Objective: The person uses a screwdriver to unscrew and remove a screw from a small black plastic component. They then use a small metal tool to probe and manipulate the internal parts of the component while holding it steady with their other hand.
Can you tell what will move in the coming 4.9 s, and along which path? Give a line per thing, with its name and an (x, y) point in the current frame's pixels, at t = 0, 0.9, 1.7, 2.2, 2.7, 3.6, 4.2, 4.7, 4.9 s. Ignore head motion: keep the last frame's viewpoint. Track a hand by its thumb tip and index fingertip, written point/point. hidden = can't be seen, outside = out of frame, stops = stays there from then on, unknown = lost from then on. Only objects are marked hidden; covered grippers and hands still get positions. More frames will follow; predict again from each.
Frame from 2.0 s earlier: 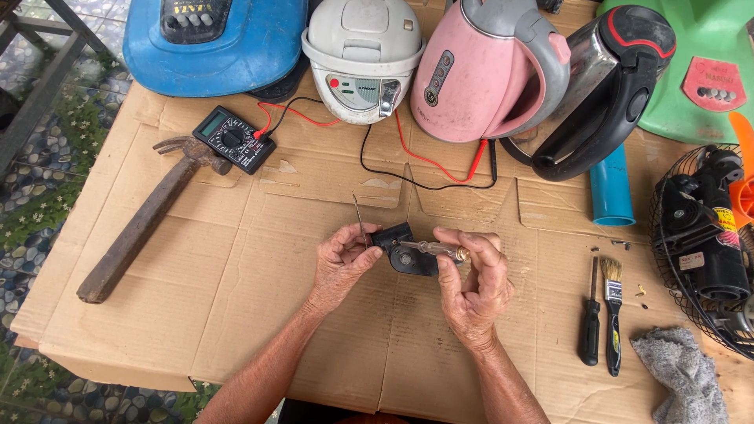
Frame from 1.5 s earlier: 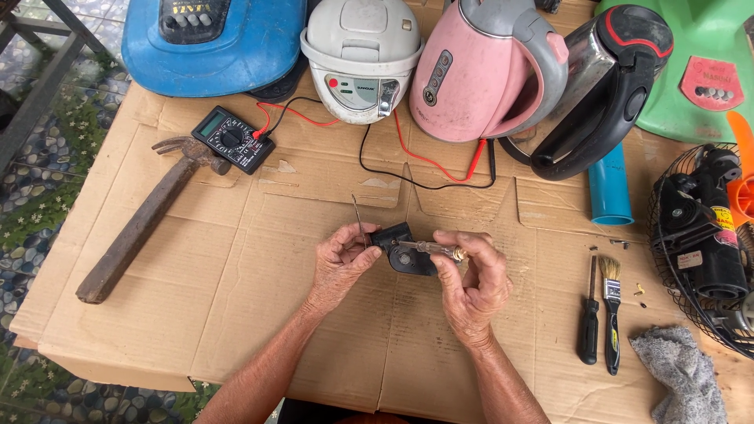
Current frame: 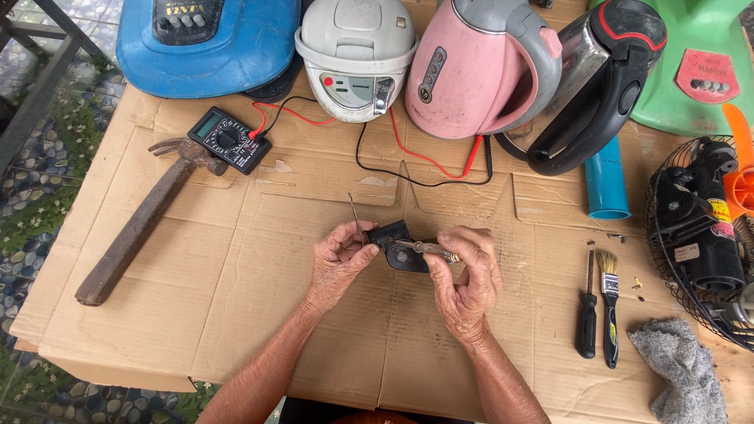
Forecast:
clear-handled tester screwdriver: (428, 249) (436, 240) (430, 246) (431, 247) (422, 247) (412, 232) (412, 237) (420, 240) (410, 239)
right hand: (427, 249)/(441, 235) (433, 243)/(449, 233) (438, 246)/(452, 240) (433, 248)/(455, 236) (426, 252)/(446, 246) (420, 229)/(411, 213) (407, 237)/(409, 218) (415, 238)/(422, 221) (415, 237)/(405, 226)

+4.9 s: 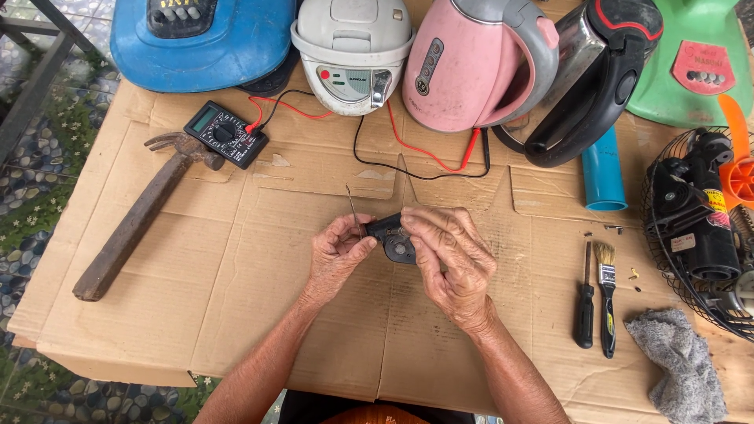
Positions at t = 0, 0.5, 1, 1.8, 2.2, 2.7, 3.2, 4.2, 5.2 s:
black plastic fan neck joint with metal link: (396, 240) (398, 241) (407, 243) (409, 240) (410, 242) (413, 242) stops
clear-handled tester screwdriver: (406, 231) (412, 245) (417, 268) (423, 282) (425, 278) (435, 273) (437, 273) (444, 274) (436, 263)
left hand: (378, 241)/(369, 219) (377, 242)/(369, 221) (374, 246)/(369, 220) (377, 249)/(371, 220) (378, 251)/(373, 222) (383, 254)/(377, 224) (385, 259)/(379, 229) stops
right hand: (411, 229)/(401, 218) (422, 250)/(418, 235) (420, 289)/(436, 282) (422, 304)/(441, 303) (426, 301)/(443, 300) (443, 284)/(450, 279) (448, 289)/(466, 284) (446, 291)/(466, 281) (438, 264)/(447, 261)

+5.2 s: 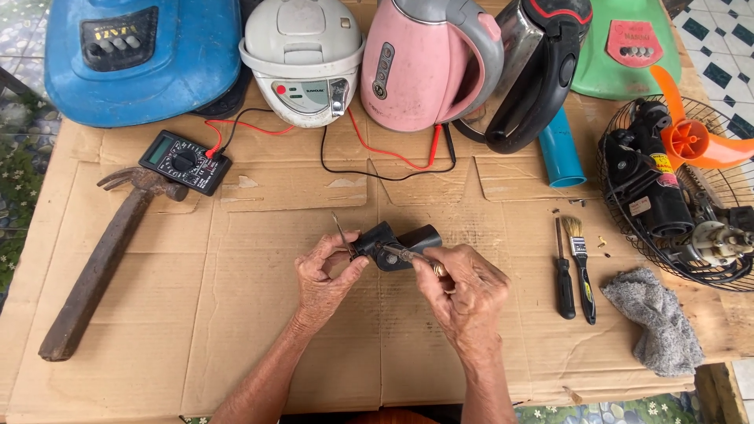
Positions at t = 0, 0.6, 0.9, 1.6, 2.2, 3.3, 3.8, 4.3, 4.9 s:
clear-handled tester screwdriver: (413, 258) (411, 258) (417, 257) (416, 266) (418, 266) (424, 257) (414, 265) (441, 252) (430, 254)
right hand: (415, 259)/(424, 255) (410, 275)/(427, 258) (417, 265)/(447, 259) (402, 275)/(431, 264) (415, 282)/(425, 261) (426, 260)/(445, 254) (417, 266)/(425, 253) (451, 263)/(477, 246) (438, 265)/(462, 246)

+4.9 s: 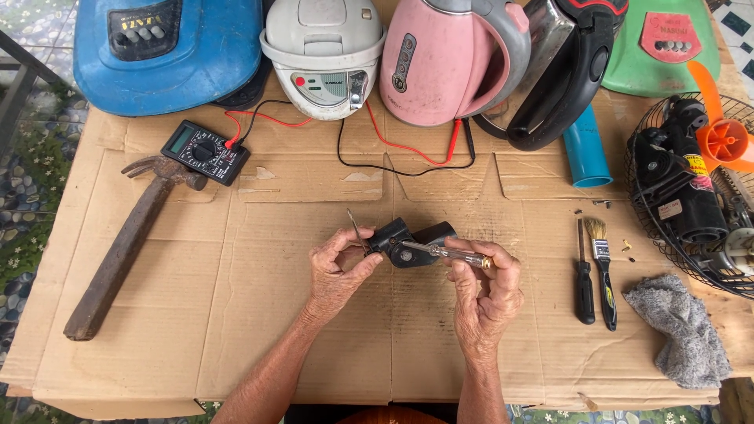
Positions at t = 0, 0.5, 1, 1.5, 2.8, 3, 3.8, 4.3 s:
clear-handled tester screwdriver: (445, 252) (434, 260) (424, 268) (423, 261) (432, 261) (436, 254) (449, 254) (442, 258)
right hand: (454, 264)/(479, 245) (434, 267)/(455, 254) (407, 272)/(430, 261) (416, 270)/(416, 253) (431, 270)/(439, 252) (434, 259)/(452, 251) (458, 265)/(468, 247) (450, 266)/(454, 252)

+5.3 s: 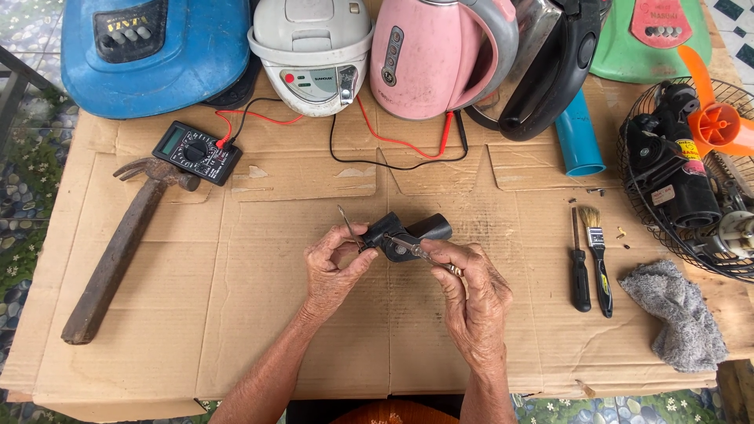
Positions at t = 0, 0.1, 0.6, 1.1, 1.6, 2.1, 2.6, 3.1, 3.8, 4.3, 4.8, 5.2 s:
black plastic fan neck joint with metal link: (402, 237) (402, 237) (401, 237) (401, 237) (400, 237) (402, 238) (401, 237) (400, 238) (395, 237) (395, 235) (393, 236) (385, 234)
clear-handled tester screwdriver: (424, 253) (424, 253) (427, 251) (428, 252) (433, 252) (438, 247) (432, 250) (428, 250) (411, 248) (412, 251) (410, 237) (399, 237)
right hand: (429, 268)/(432, 253) (430, 268)/(433, 253) (433, 264)/(438, 251) (432, 264)/(439, 248) (437, 264)/(456, 247) (445, 255)/(464, 243) (434, 258)/(457, 247) (430, 259)/(451, 248) (401, 249)/(407, 235) (413, 260)/(415, 239) (409, 239)/(413, 224) (390, 241)/(395, 227)

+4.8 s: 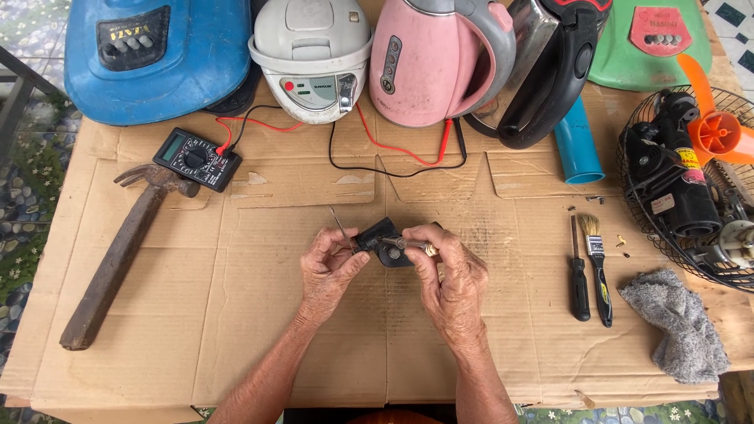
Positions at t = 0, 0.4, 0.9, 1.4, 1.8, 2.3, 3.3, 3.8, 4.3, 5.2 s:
clear-handled tester screwdriver: (408, 244) (397, 244) (409, 243) (405, 241) (410, 244) (396, 237) (393, 236) (407, 229) (420, 248) (400, 233)
right hand: (407, 246)/(410, 232) (388, 248)/(393, 234) (395, 245)/(417, 238) (398, 245)/(395, 232) (405, 235)/(412, 234) (393, 245)/(390, 229) (387, 241)/(384, 224) (395, 226)/(403, 219) (421, 244)/(432, 244) (386, 232)/(394, 222)

